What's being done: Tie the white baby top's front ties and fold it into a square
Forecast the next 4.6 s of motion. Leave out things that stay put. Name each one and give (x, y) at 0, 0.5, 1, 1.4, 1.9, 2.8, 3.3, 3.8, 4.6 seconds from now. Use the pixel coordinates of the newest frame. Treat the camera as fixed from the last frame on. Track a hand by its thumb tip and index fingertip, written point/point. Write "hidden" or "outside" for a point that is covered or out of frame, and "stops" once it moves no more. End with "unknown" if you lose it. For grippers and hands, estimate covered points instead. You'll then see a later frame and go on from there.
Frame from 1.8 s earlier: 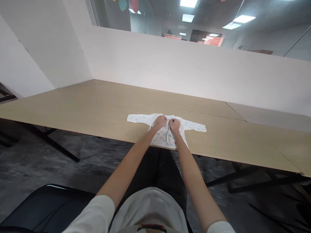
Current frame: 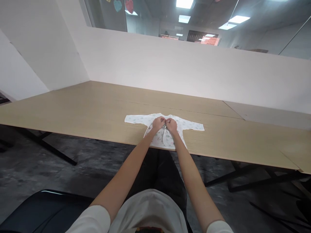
left hand: (164, 121)/(166, 121) (163, 120)/(164, 121) (162, 125)/(164, 126) (165, 126)/(166, 125) (165, 127)/(165, 126) (165, 124)/(165, 125) (164, 124)/(165, 125) (162, 129)/(164, 129) (165, 132)/(165, 132)

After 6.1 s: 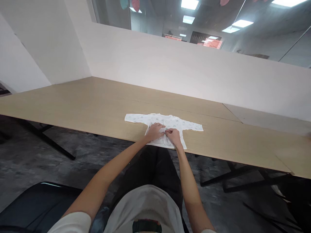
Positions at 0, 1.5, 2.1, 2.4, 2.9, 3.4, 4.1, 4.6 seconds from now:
white patterned baby top: (164, 131) (171, 105) (167, 129) stops
left hand: (163, 132)/(166, 128) (146, 103)/(141, 104) (126, 123)/(129, 122) (125, 116)/(128, 119) (130, 124)/(130, 119) (130, 124)/(129, 122) (174, 132)/(176, 126) (152, 136)/(156, 135)
right hand: (166, 133)/(164, 132) (202, 107)/(205, 109) (207, 140)/(203, 137) (211, 138)/(207, 135) (201, 128)/(201, 123) (165, 126)/(166, 120) (140, 185)/(134, 183) (163, 168)/(158, 167)

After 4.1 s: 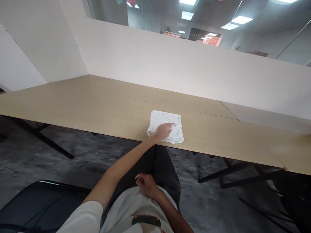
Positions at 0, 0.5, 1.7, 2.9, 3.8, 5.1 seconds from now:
left hand: (171, 129)/(174, 124) (149, 134)/(154, 133) (152, 113)/(153, 114) (153, 118)/(154, 117) (152, 115)/(153, 118) (156, 116)/(155, 116)
right hand: (138, 182)/(133, 180) (161, 165)/(155, 164) (182, 120)/(180, 120) (180, 123)/(181, 122) (181, 122)/(181, 122) (184, 116)/(184, 119)

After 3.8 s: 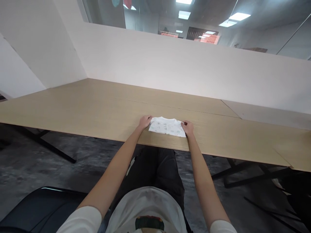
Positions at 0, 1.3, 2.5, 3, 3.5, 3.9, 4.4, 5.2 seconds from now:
left hand: (152, 117)/(153, 120) (156, 117)/(155, 118) (140, 119)/(134, 120) (137, 112)/(131, 112) (131, 110)/(125, 114) (135, 112)/(133, 111) (164, 120)/(165, 120) (164, 120)/(167, 118)
right hand: (182, 123)/(181, 123) (185, 117)/(185, 120) (192, 124)/(196, 124) (201, 122)/(199, 120) (204, 123)/(202, 122) (201, 122)/(198, 119) (168, 120)/(166, 120) (168, 120)/(167, 121)

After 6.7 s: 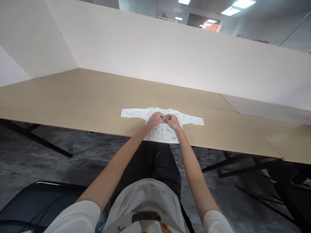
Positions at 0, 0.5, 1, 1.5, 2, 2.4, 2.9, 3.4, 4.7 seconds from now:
left hand: (163, 119)/(164, 120) (162, 118)/(165, 118) (164, 118)/(166, 114) (164, 118)/(165, 118) (164, 126)/(162, 128) (165, 126)/(162, 128) (163, 127)/(165, 126) (166, 127)/(165, 125) (163, 117)/(163, 115)
right hand: (166, 121)/(163, 118) (165, 119)/(166, 116) (165, 119)/(166, 115) (167, 119)/(167, 115) (167, 119)/(167, 115) (166, 127)/(164, 124) (167, 128)/(167, 126) (166, 126)/(166, 122) (167, 115)/(165, 115)

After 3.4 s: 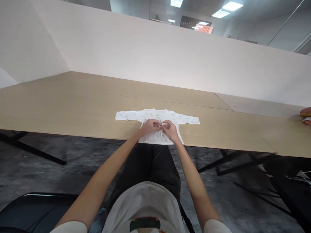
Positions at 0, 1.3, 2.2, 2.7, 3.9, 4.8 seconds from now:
left hand: (162, 128)/(161, 126) (159, 118)/(160, 116) (158, 114)/(160, 113) (159, 114)/(160, 114) (157, 115)/(159, 116) (158, 122)/(160, 121)
right hand: (163, 127)/(163, 123) (163, 116)/(161, 116) (162, 114)/(160, 115) (161, 114)/(160, 115) (162, 115)/(160, 116) (160, 121)/(160, 118)

